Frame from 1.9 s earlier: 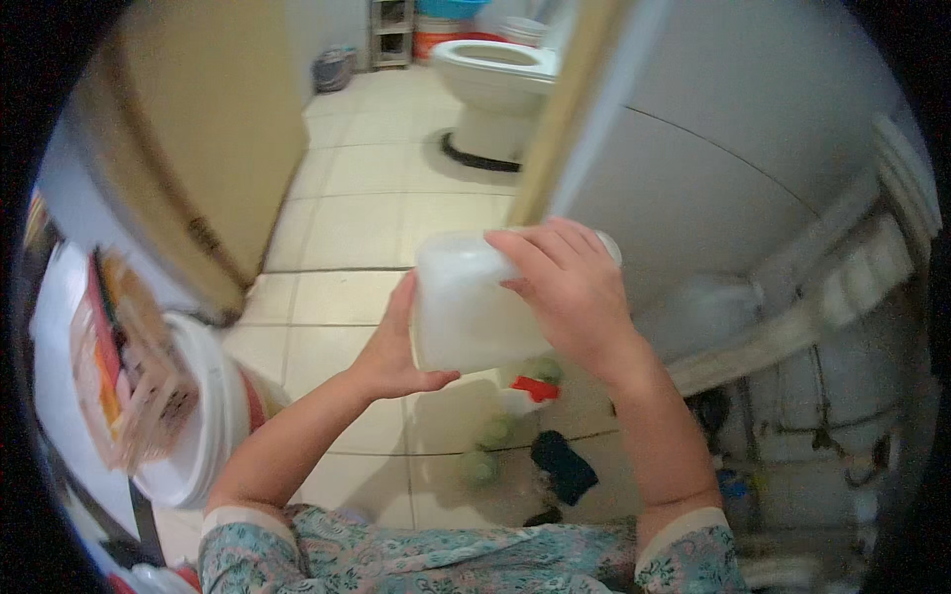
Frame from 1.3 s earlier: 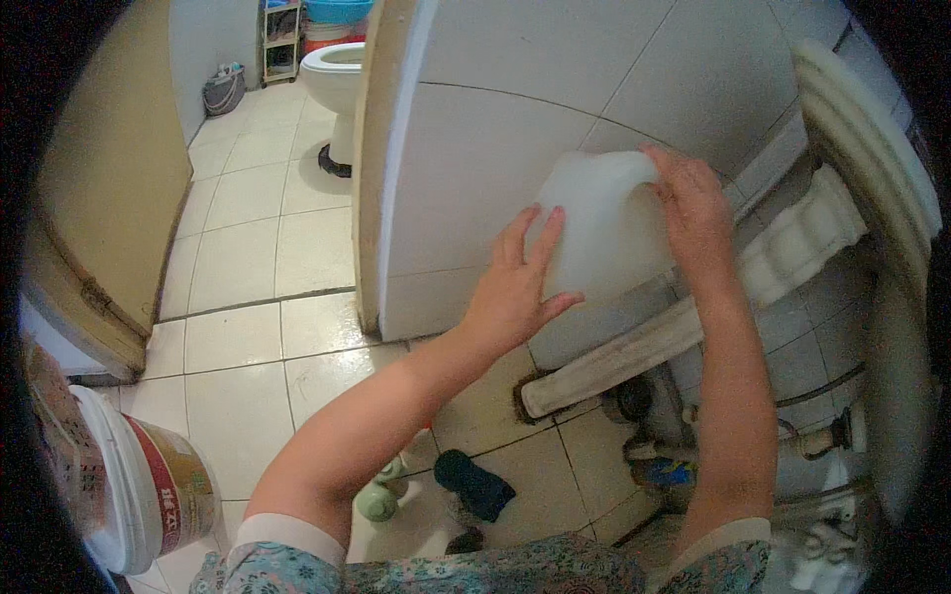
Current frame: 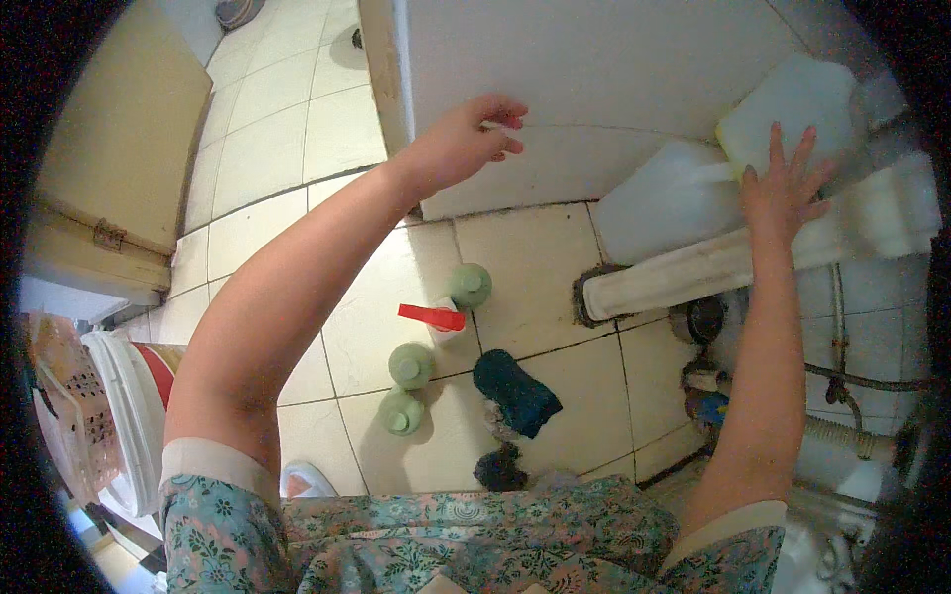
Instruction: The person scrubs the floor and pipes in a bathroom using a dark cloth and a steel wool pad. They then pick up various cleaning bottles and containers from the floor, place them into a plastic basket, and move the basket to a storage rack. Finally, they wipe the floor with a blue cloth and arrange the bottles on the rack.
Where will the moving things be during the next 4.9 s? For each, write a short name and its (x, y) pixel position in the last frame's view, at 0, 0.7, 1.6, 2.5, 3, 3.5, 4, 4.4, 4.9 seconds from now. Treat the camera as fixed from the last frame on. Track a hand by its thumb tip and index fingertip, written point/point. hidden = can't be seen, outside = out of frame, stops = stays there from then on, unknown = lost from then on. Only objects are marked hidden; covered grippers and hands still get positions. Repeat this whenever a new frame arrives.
white spray bottle with red trigger: (437, 316) (437, 316) (458, 336) (628, 379) stops
light green bottle: (470, 285) (470, 285) (470, 285) (375, 304) (329, 314) (316, 333) stops
dark teal cloth: (516, 392) (516, 392) (516, 392) (516, 392) (508, 382) (507, 351) (558, 228) (422, 248) (546, 234)
left hand: (505, 137)/(521, 113) (417, 208)/(437, 185) (461, 335)/(453, 305) (468, 283)/(475, 269) (313, 318)/(319, 303) (323, 346)/(336, 288) (289, 492)/(291, 424) (306, 447)/(312, 376) (289, 460)/(294, 395)

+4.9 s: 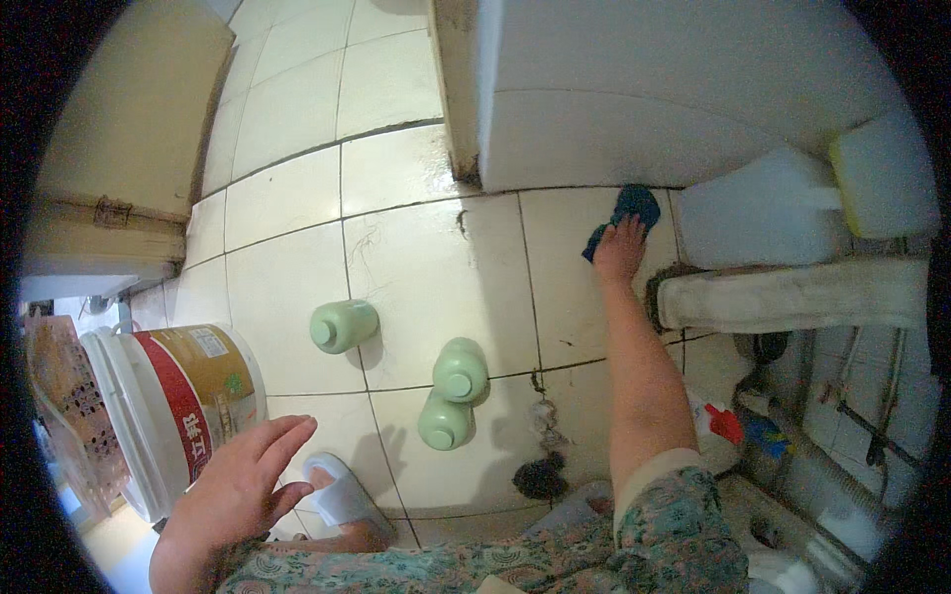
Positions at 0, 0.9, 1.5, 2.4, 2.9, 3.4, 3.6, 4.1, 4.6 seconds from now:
dark teal cloth: (624, 220) (621, 282) (576, 288) (580, 320) (509, 371) (509, 363) stops
steel wool pad: (541, 477) (541, 477) (541, 477) (541, 477) (541, 477) (535, 484) (518, 454) (632, 274) (489, 263)
left hand: (307, 495)/(311, 426) (308, 495)/(316, 441) (322, 502)/(336, 441) (322, 521)/(340, 470) (327, 524)/(345, 474) (331, 524)/(350, 476) (329, 519)/(342, 474) (331, 510)/(343, 462) (329, 495)/(345, 444)
right hand: (611, 225)/(625, 216) (630, 299)/(632, 276) (592, 294)/(587, 277) (585, 320)/(579, 301) (549, 396)/(548, 386) (538, 481)/(524, 470) (541, 447)/(542, 429) (605, 316)/(631, 281) (519, 295)/(512, 280)

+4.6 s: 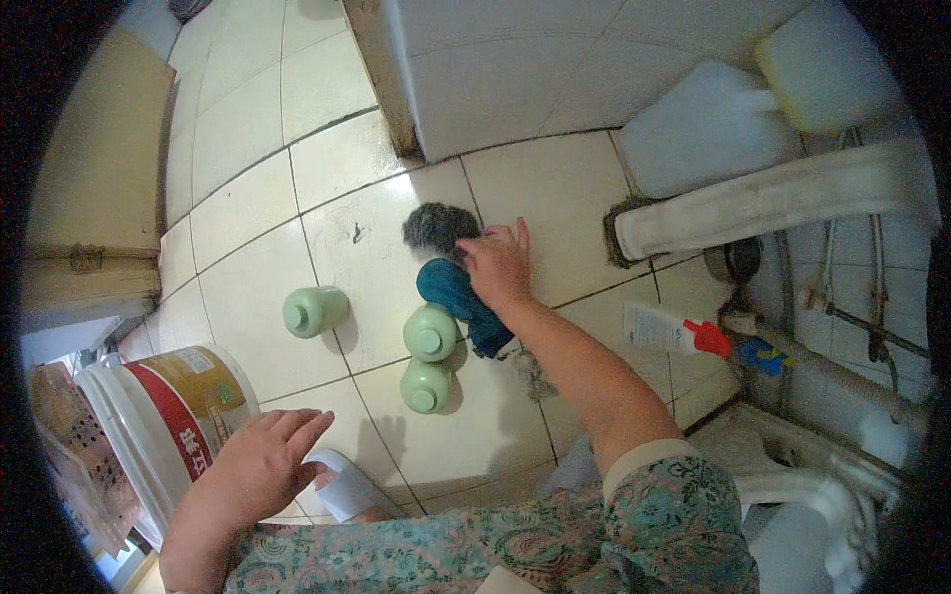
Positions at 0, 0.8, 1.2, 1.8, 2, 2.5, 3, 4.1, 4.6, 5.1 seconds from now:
light green bottle: (426, 385) (426, 385) (426, 385) (426, 385) (426, 385) (426, 385) (426, 385) (429, 385) (401, 426) (255, 489)
dark teal cloth: (462, 303) (462, 303) (458, 291) (598, 247) (468, 249) (596, 161) (485, 162) (509, 337) stops
steel wool pad: (441, 229) (361, 215) (337, 244) stops
left hand: (323, 474)/(329, 419) (319, 476)/(319, 424) (312, 487)/(315, 434) (323, 479)/(327, 426) (334, 466)/(341, 415) (327, 479)/(329, 432) (320, 470)/(318, 420) (418, 408)/(435, 386) (399, 455)/(391, 426) outside/(186, 558)
right hand: (477, 255)/(468, 242) (382, 231)/(385, 208) (487, 318)/(471, 281) (586, 267)/(593, 255) (486, 266)/(484, 250) (605, 155)/(618, 148) (474, 185)/(484, 162) (476, 349)/(455, 308) (474, 358)/(461, 356) (256, 376)/(226, 329)

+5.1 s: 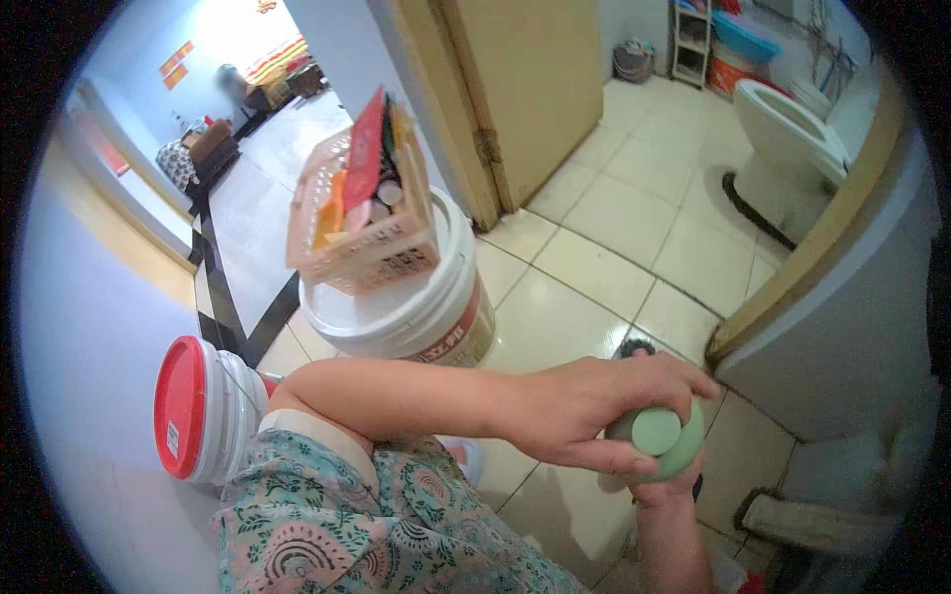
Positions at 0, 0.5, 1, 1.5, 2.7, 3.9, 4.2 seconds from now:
light green bottle: (608, 382) (608, 382) (608, 382) (608, 382) (652, 406) (373, 127) (388, 136)
light green bottle: (661, 435) (333, 129) (327, 131) (354, 147) (353, 173) hidden hidden
left hand: (642, 480)/(674, 423) (248, 82)/(277, 70) (324, 100)/(310, 97) (335, 183)/(356, 149) (631, 416)/(660, 365) (378, 191)/(391, 145) (395, 179)/(422, 129)
right hand: (692, 399)/(657, 357) (645, 409)/(636, 387) (679, 405)/(673, 392) (725, 407)/(720, 394) (704, 403)/(688, 385) (723, 426)/(718, 417) (670, 474)/(695, 428)

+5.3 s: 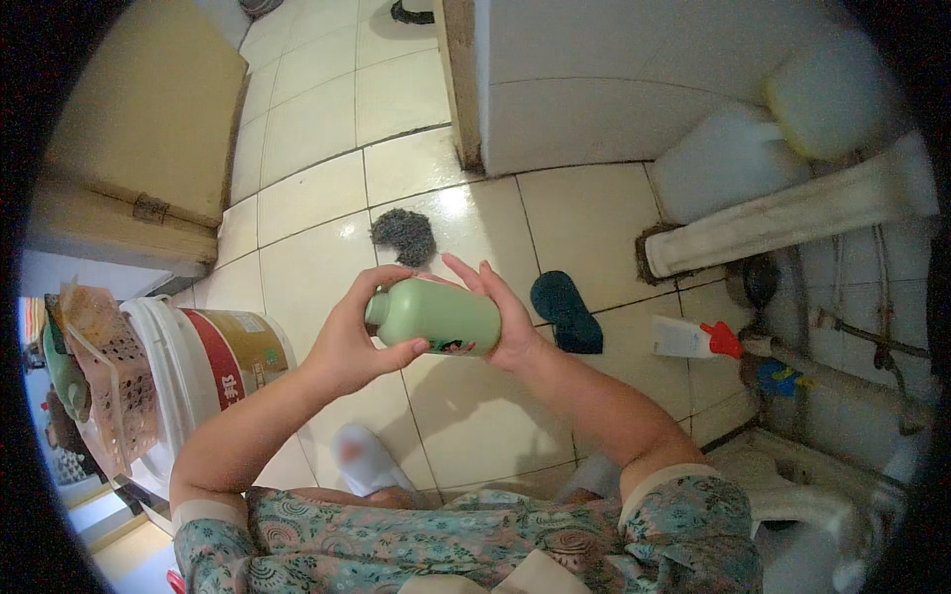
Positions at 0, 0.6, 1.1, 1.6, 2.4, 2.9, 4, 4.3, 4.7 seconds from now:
light green bottle: (437, 318) (442, 342) (392, 327) (602, 312) (594, 271) (577, 274) (778, 273) (802, 277) (777, 274)
left hand: (422, 348)/(406, 275) (415, 385)/(441, 342) (402, 365)/(378, 278) (585, 432)/(583, 255) (603, 303)/(547, 204) (580, 300)/(524, 216) (797, 323)/(816, 222) (705, 247)/(676, 151) (619, 226)/(570, 152)
right hand: (481, 264)/(439, 263) (457, 287)/(438, 265) (407, 384)/(393, 268) (585, 372)/(613, 236) (763, 310)/(765, 295) (751, 305)/(753, 300) (732, 306)/(783, 247) (793, 273)/(815, 278) (765, 264)/(791, 275)

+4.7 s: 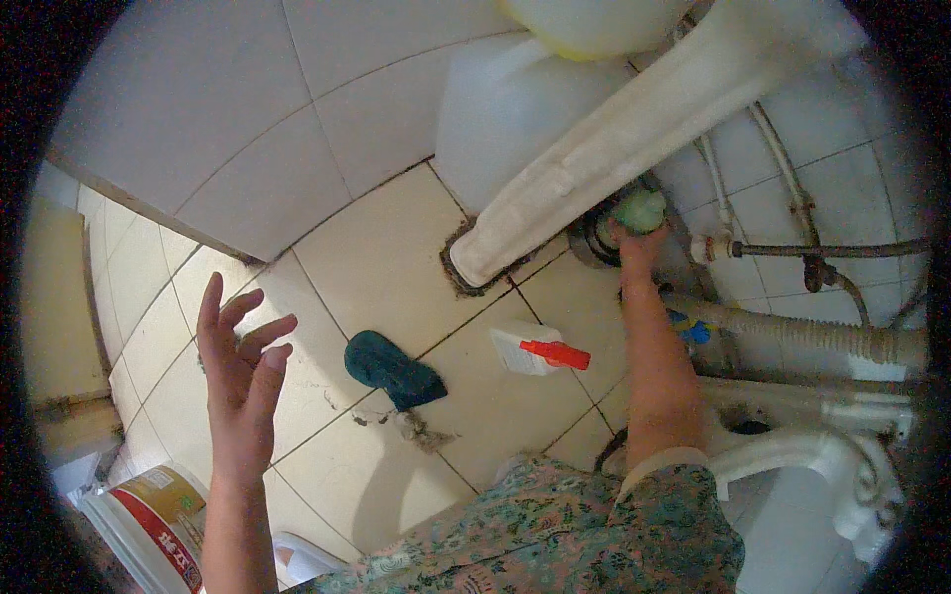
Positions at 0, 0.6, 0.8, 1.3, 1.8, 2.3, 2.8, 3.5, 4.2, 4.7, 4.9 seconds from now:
light green bottle: (639, 212) (624, 233) (622, 229) (627, 235) (645, 280) (103, 519) hidden hidden hidden hidden hidden
left hand: (275, 345)/(220, 274) (302, 379)/(262, 296) (286, 439)/(269, 375) (247, 547)/(231, 505) (221, 585)/(171, 536) (173, 539)/(91, 477) unknown
right hand: (615, 211)/(658, 206) (608, 234)/(652, 220) (612, 230)/(649, 209) (653, 223)/(670, 203) (700, 296)/(703, 259) unknown

